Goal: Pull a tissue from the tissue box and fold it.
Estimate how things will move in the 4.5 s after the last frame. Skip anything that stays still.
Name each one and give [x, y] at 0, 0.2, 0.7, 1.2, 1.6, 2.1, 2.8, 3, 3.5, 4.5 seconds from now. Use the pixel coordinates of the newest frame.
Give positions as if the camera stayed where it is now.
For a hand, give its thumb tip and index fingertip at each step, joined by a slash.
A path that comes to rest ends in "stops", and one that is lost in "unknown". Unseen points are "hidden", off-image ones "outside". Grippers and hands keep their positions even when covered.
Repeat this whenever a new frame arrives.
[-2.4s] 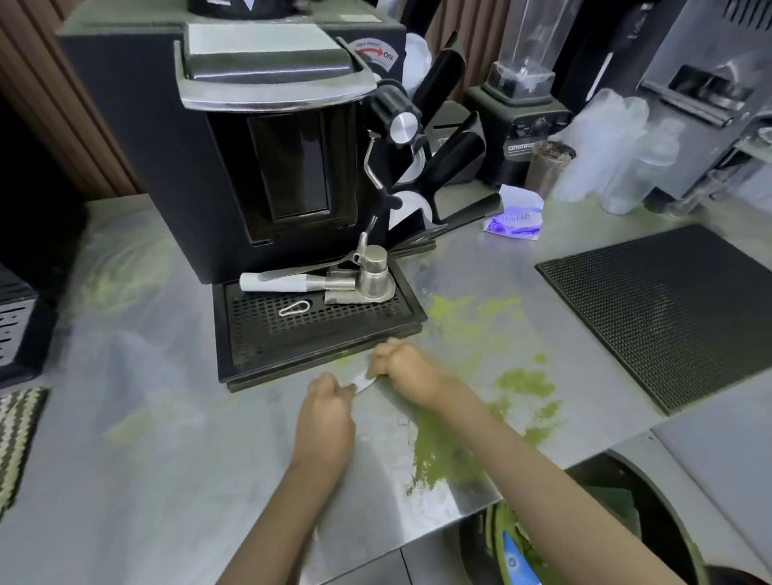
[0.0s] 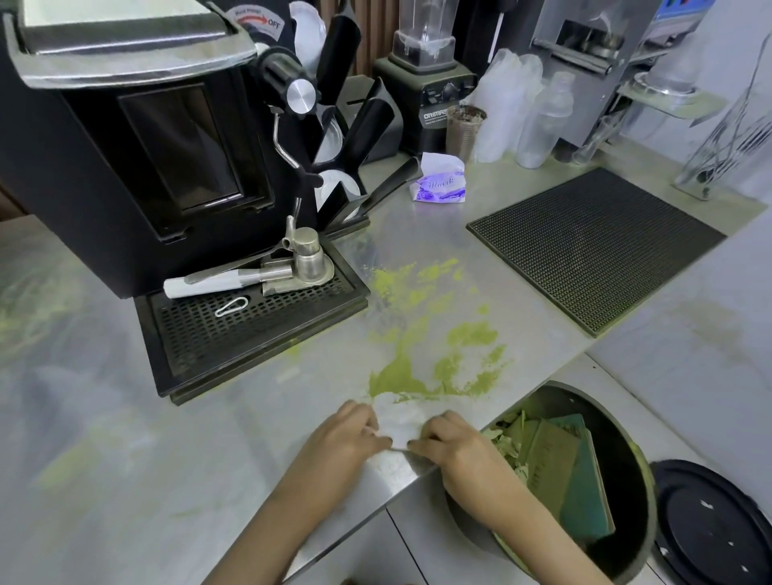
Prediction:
folded white tissue: [402, 421] [408, 409] [347, 415] [370, 390] [402, 360] [414, 348] [406, 267] [386, 255] [420, 309] [420, 253]
left hand: [383, 432]/[376, 450] [380, 419]/[392, 422] [334, 409]/[331, 415] [365, 382]/[359, 382] [393, 348]/[384, 353] [386, 361]/[400, 355] [381, 270]/[394, 265] [364, 262]/[369, 261] [396, 316]/[401, 314] [406, 258]/[406, 255]
right hand: [435, 453]/[414, 451] [430, 421]/[421, 425] [374, 469]/[361, 459] [397, 437]/[389, 427] [434, 391]/[421, 383] [453, 364]/[426, 356] [430, 260]/[414, 259] [403, 248]/[398, 251] [442, 294]/[417, 297] [442, 239]/[429, 241]

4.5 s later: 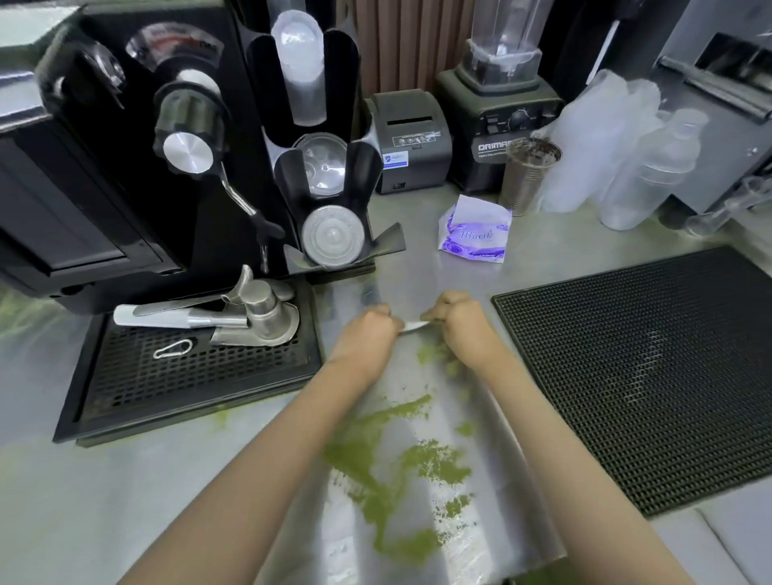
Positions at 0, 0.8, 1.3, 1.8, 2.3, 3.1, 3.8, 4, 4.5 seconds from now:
folded white tissue: [414, 326] [442, 358] [413, 349] [396, 407] [377, 366] [330, 465] [313, 471] [265, 447] [326, 438]
left hand: [389, 332]/[396, 325] [412, 357]/[428, 351] [380, 347]/[395, 343] [357, 434]/[373, 421] [347, 415]/[352, 407] [305, 498]/[313, 499] [304, 524]/[298, 514] [229, 496]/[248, 486] [309, 476]/[303, 493]
right hand: [448, 314]/[434, 309] [476, 364]/[456, 361] [440, 350]/[429, 347] [430, 414]/[410, 410] [401, 366]/[392, 367] [383, 457]/[346, 463] [357, 448]/[329, 465] [303, 425]/[277, 431] [368, 422]/[349, 431]

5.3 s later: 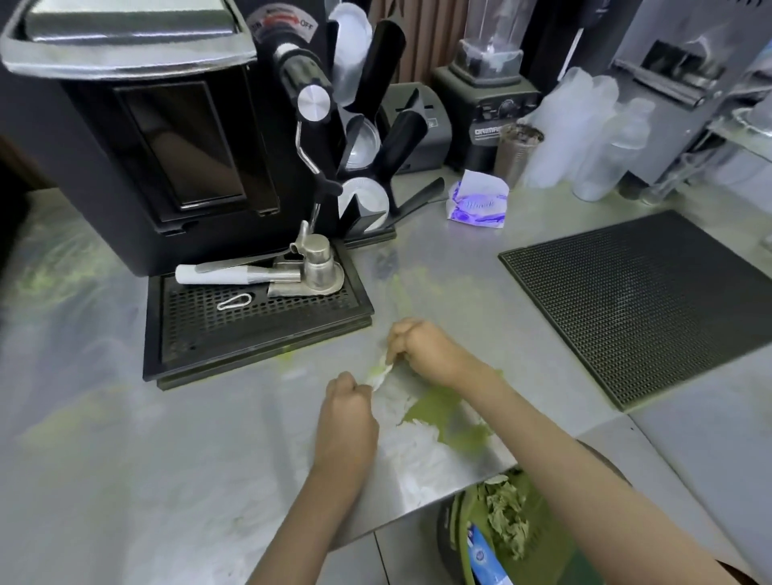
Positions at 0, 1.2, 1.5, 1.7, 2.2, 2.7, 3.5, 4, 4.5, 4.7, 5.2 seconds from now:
folded white tissue: [379, 375] [451, 367] [449, 354] [483, 385] [480, 393] [426, 396] [463, 411] [466, 371] [503, 387] [499, 355] [507, 398]
left hand: [356, 404]/[365, 397] [422, 391]/[431, 377] [421, 373]/[427, 370] [453, 417]/[462, 412] [442, 406]/[455, 398] [413, 437]/[415, 416] [470, 450]/[468, 438] [450, 401]/[452, 387] [467, 411]/[479, 395] [464, 378]/[471, 364] [463, 403]/[479, 391]
right hand: [419, 363]/[394, 366] [489, 350]/[461, 354] [488, 355]/[462, 354] [524, 376]/[490, 377] [522, 397]/[488, 386] [456, 383]/[437, 391] [489, 388]/[466, 404] [496, 346]/[469, 354] [542, 374]/[511, 377] [537, 342]/[508, 344] [545, 388]/[516, 381]

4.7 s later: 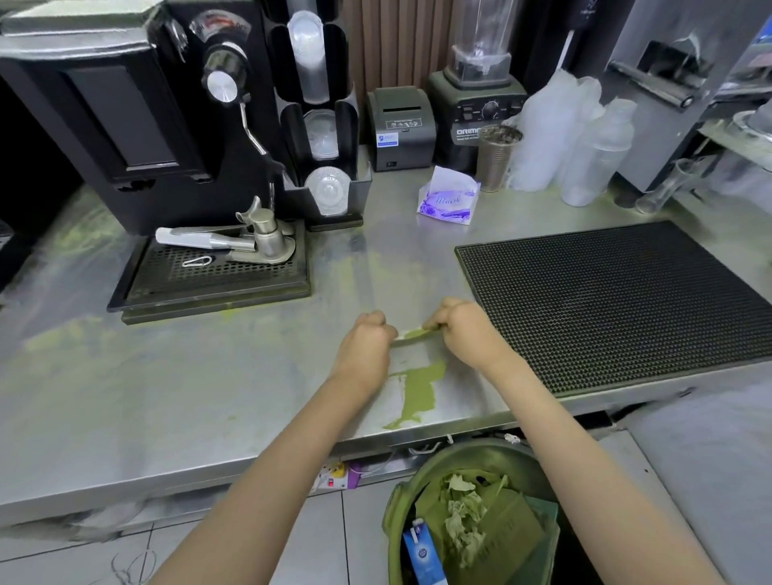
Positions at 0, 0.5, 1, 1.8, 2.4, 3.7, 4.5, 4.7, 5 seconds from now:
folded white tissue: [414, 334] [411, 374] [398, 371] [372, 373] [488, 434] [448, 379] [541, 446] [547, 448] [566, 459]
left hand: [371, 349]/[387, 339] [365, 370]/[386, 365] [359, 397]/[377, 383] [347, 407]/[360, 399] [454, 474]/[471, 445] [416, 388]/[427, 377] [504, 450]/[525, 450] [508, 444]/[528, 451] [524, 451]/[538, 458]
right hand: [454, 327]/[428, 326] [449, 371]/[426, 361] [435, 369]/[409, 368] [398, 363]/[385, 365] [519, 434]/[494, 432] [485, 379]/[462, 369] [577, 449]/[582, 432] [586, 448]/[586, 441] [596, 456]/[595, 453]

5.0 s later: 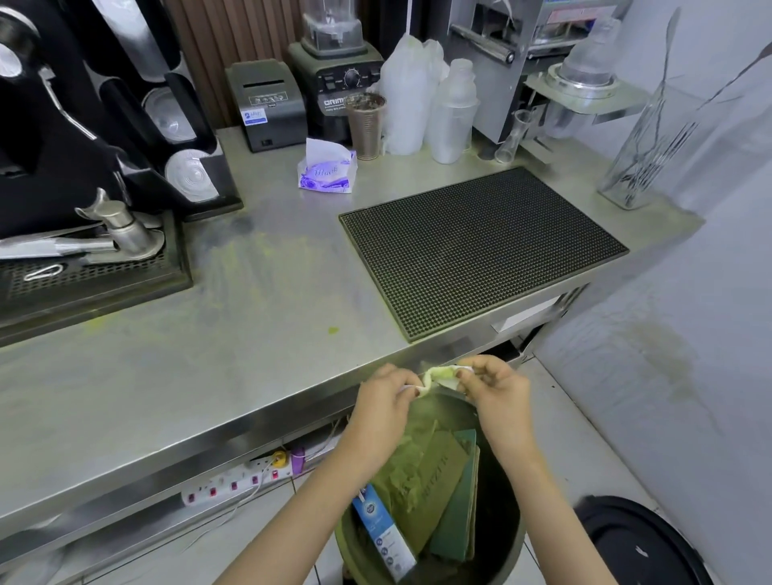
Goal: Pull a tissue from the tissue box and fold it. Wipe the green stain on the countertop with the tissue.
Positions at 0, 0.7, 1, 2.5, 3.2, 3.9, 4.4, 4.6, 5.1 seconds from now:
folded white tissue: [439, 376] [425, 381] [425, 374] [426, 366] [367, 320] [43, 361] outside outside outside
left hand: [405, 380]/[418, 382] [404, 380]/[417, 382] [394, 377]/[406, 379] [390, 361]/[403, 362] [343, 329]/[351, 338] [29, 378]/[33, 373] outside outside outside
right hand: [463, 368]/[457, 364] [443, 380]/[438, 376] [446, 375]/[442, 370] [454, 357]/[453, 356] [379, 300]/[374, 300] [64, 345]/[52, 358] outside outside outside

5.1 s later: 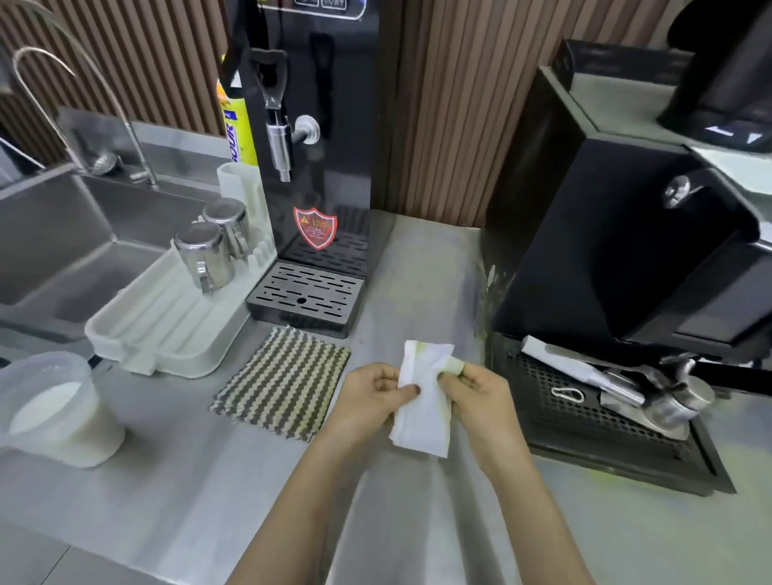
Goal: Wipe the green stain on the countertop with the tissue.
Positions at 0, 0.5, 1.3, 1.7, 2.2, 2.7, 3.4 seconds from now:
folded white tissue: [426, 398] [430, 344] [456, 254] [399, 264] [421, 251] [433, 308] [468, 284]
left hand: [414, 387]/[411, 384] [397, 334]/[407, 340] [391, 356]/[378, 338] stops
right hand: [441, 379]/[429, 369] [436, 326]/[432, 323] [438, 249]/[451, 238] [392, 269]/[380, 260] [436, 243]/[433, 241] [428, 319]/[409, 302] [449, 285]/[451, 275]

